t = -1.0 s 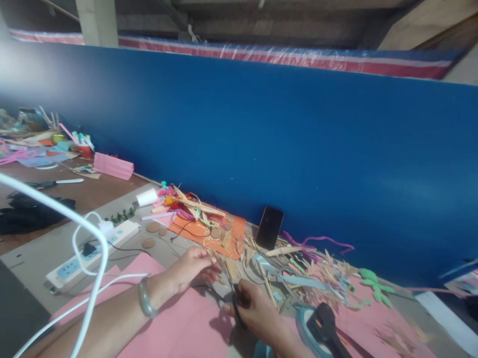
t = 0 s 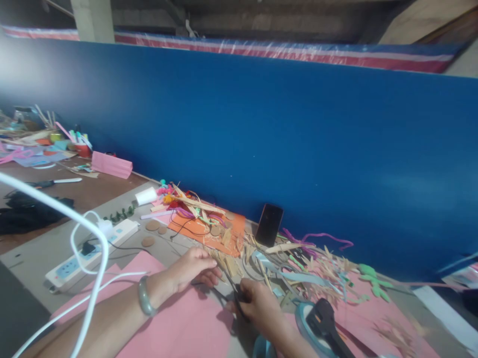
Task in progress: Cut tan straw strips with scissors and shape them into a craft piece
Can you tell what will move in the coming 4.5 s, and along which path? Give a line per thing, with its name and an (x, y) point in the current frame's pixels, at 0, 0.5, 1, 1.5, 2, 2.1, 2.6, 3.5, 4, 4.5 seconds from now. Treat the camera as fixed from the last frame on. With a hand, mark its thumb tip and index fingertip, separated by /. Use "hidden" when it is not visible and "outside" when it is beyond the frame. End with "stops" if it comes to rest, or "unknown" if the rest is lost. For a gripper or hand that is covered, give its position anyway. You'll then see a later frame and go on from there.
black-handled scissors: (235, 287) (232, 287) (233, 288) (237, 282) (244, 272) stops
short tan straw strip: (220, 263) (220, 265) (220, 264) (216, 272) (216, 272) (216, 272) (217, 274) (211, 269) (213, 266) (208, 274)
left hand: (221, 262)/(215, 266) (222, 267)/(217, 272) (222, 268)/(216, 274) (211, 254)/(207, 263) (209, 259)/(214, 266) (208, 258)/(213, 265) (209, 269)/(209, 273) (205, 262)/(209, 261) (206, 258)/(208, 258) (204, 262)/(209, 261)
right hand: (231, 304)/(248, 303) (228, 304)/(246, 305) (233, 304)/(248, 306) (232, 289)/(248, 298) (237, 281)/(249, 289) stops

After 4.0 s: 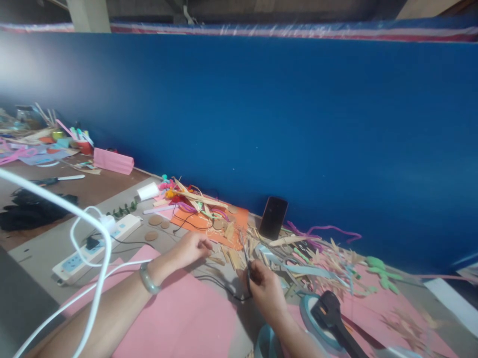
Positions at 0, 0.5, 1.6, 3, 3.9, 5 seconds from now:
black-handled scissors: (247, 264) (247, 264) (247, 263) (249, 261) (235, 227) (236, 245)
short tan straw strip: (216, 260) (210, 270) stops
flat tan straw craft piece: (238, 260) (238, 260) (238, 260) (238, 260) (204, 239) (197, 231)
left hand: (209, 251)/(211, 251) (207, 256)/(212, 255) (208, 253)/(211, 253) (220, 258)/(219, 267) (203, 251)/(208, 255) (203, 236)/(206, 233)
right hand: (239, 272)/(252, 281) (240, 272)/(253, 281) (240, 272)/(253, 281) (255, 275)/(259, 278) (236, 236)/(239, 232) (245, 251)/(243, 252)

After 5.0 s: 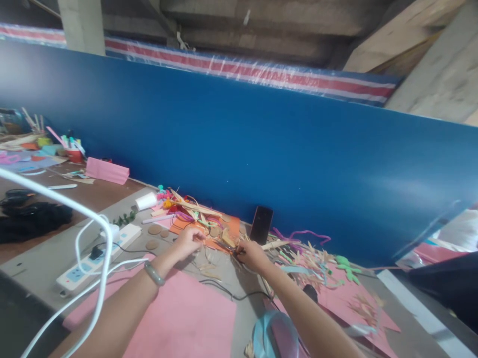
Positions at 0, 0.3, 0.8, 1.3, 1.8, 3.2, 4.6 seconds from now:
flat tan straw craft piece: (200, 237) (199, 232) (209, 244) hidden hidden hidden hidden
light blue ribbon: (297, 270) (297, 270) (297, 270) (277, 253) (266, 264) (284, 271) (295, 275)
left hand: (202, 243)/(205, 240) (202, 233)/(201, 237) (205, 251)/(208, 253) (213, 259)/(211, 264) (212, 253)/(211, 255) (209, 257)/(210, 258) (213, 254)/(215, 253)
right hand: (240, 255)/(237, 256) (241, 254)/(237, 257) (256, 242)/(252, 251) (280, 237)/(280, 247) (289, 284)/(277, 284) (304, 272)/(292, 270) (290, 260)/(296, 267)

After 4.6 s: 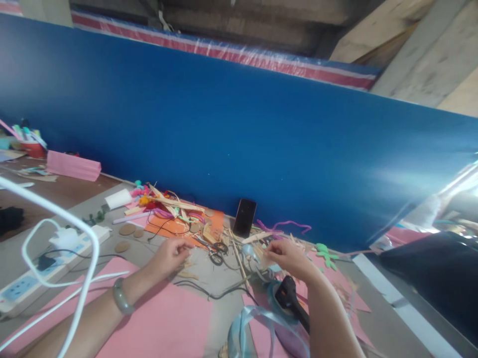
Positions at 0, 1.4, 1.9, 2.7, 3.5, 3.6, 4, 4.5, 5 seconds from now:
flat tan straw craft piece: hidden (204, 259) (204, 259) (200, 266) (193, 254) (198, 259) (202, 268) (204, 264) (204, 265)
left hand: (190, 251)/(193, 250) (202, 258)/(196, 265) (202, 258)/(197, 263) (206, 265)/(201, 272) (200, 254)/(192, 260) (204, 262)/(197, 265) (207, 278)/(199, 273) (203, 266)/(203, 264) (203, 272)/(200, 265)
right hand: (269, 252)/(274, 259) (206, 259)/(212, 268) (208, 259)/(213, 265) (211, 272)/(208, 276) (264, 234)/(269, 217) (231, 254)/(231, 240) (210, 270)/(213, 279) (211, 260)/(213, 276) (220, 262)/(218, 271)

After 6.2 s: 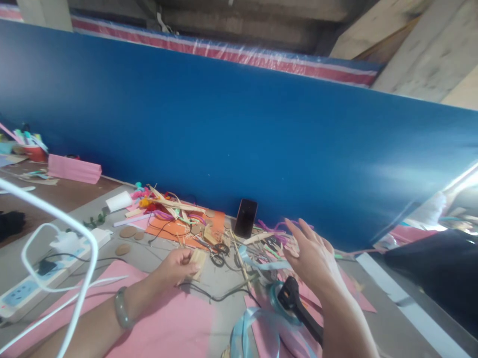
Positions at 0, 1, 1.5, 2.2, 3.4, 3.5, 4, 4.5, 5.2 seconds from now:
flat tan straw craft piece: (197, 263) (185, 247) (188, 248) (196, 256) hidden hidden hidden hidden hidden
light blue ribbon: (273, 266) (273, 266) (273, 266) (273, 266) (273, 266) (273, 266) (273, 266) (264, 247) (263, 257)
long thin straw strip: hidden hidden hidden hidden (268, 258) (279, 252) (313, 231) (251, 268) (251, 268)
left hand: (205, 268)/(195, 269) (194, 244)/(190, 247) (197, 249)/(193, 251) (197, 250)/(195, 260) (196, 254)/(196, 258) (197, 255)/(196, 260) (197, 255)/(196, 260) (198, 256)/(196, 262) (198, 258)/(197, 264)
right hand: (290, 245)/(285, 224) (235, 250)/(232, 247) (221, 259)/(221, 251) (210, 259)/(211, 263) (260, 259)/(257, 264) (271, 249)/(269, 256) (304, 226)/(308, 243) (273, 245)/(271, 251) (269, 252)/(269, 257)

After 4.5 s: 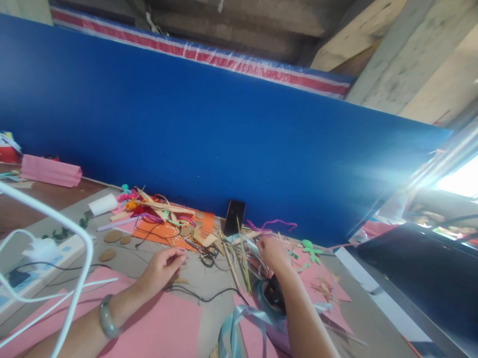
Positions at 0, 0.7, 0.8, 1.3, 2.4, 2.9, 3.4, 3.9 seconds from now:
light blue ribbon: (250, 245) (250, 255) (250, 254) (249, 254) (251, 255) (255, 244) (246, 247) (246, 247)
wide tan straw strip: (250, 235) (250, 235) (250, 235) (250, 235) (251, 233) (246, 235) (255, 232) (185, 278)
left hand: (186, 257)/(185, 263) (187, 258)/(185, 266) (187, 259)/(185, 266) (187, 259)/(185, 266) (186, 255)/(186, 263) (188, 256)/(186, 265) (188, 256)/(186, 262) (193, 268)/(192, 274)
right hand: (260, 243)/(258, 248) (256, 250)/(256, 255) (255, 249)/(256, 255) (254, 250)/(252, 251) (250, 237)/(253, 235) (259, 230)/(261, 231) (271, 210)/(271, 214) (190, 251)/(200, 260)

